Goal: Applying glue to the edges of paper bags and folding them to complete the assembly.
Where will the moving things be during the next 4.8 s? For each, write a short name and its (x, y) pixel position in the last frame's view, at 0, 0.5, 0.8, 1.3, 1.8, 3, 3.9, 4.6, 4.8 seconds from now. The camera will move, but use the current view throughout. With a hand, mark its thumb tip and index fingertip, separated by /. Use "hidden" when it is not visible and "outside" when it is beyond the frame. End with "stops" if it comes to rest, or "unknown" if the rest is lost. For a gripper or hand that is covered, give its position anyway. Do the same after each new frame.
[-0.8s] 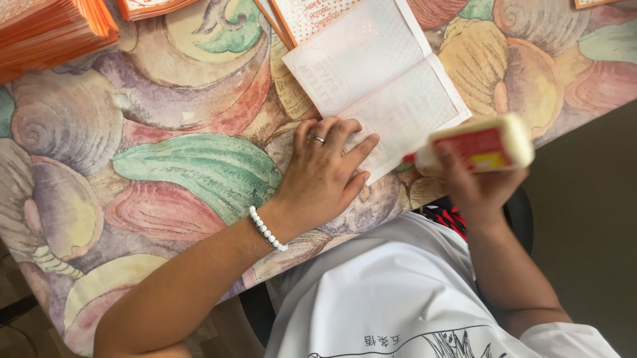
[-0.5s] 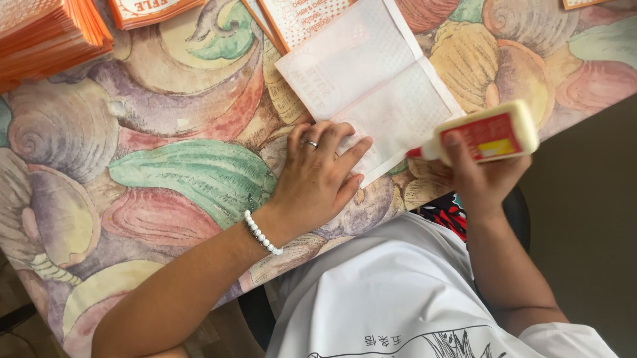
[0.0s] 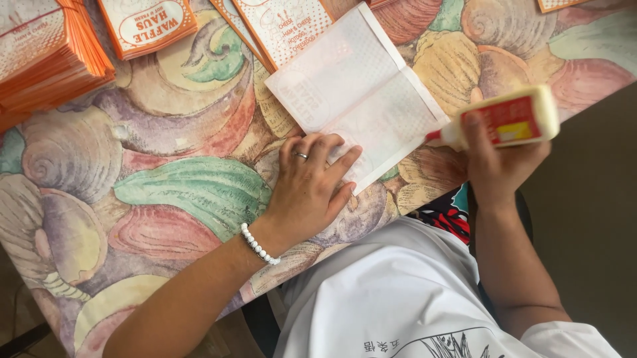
white glue bottle with red label and tip: (501, 120) (536, 86) (527, 59) (516, 60) stops
white and orange Waffle Haus paper bag: (356, 99) (355, 100) (359, 104) (382, 124) (378, 212) (371, 121) (341, 164) (322, 128) (321, 110)
left hand: (352, 184)/(357, 151) (349, 184)/(354, 153) (338, 187)/(348, 164) (334, 184)/(343, 174) (314, 141)/(336, 157) (324, 150)/(327, 167) (304, 150)/(302, 138) (237, 122)/(238, 105) (221, 112)/(229, 85)
right hand: (474, 107)/(490, 119) (517, 76)/(518, 93) (506, 60)/(607, 28) (396, 102)/(435, 25) (412, 174)/(402, 174) (494, 91)/(399, 10) (375, 131)/(405, 64) (388, 159)/(391, 45) (375, 131)/(385, 64)

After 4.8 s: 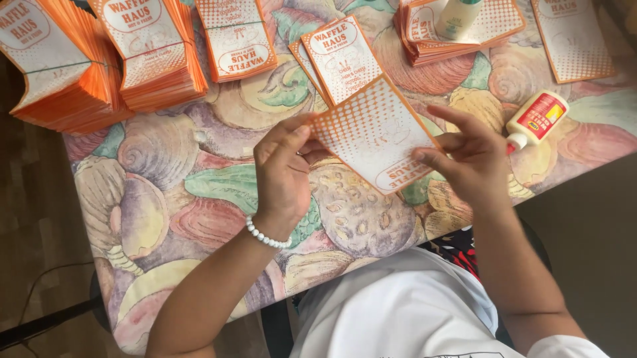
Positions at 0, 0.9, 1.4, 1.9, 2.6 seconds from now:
white and orange Waffle Haus paper bag: (376, 135) (397, 154) (416, 171) (413, 172) (416, 159)
left hand: (305, 125)/(311, 108) (342, 135)/(345, 130) (364, 180)/(370, 153) (372, 210)/(369, 173) (374, 211)/(375, 166)
right hand: (416, 159)/(430, 108) (453, 133)/(481, 87) (442, 130)/(435, 114) (436, 141)/(426, 139) (465, 144)/(474, 130)

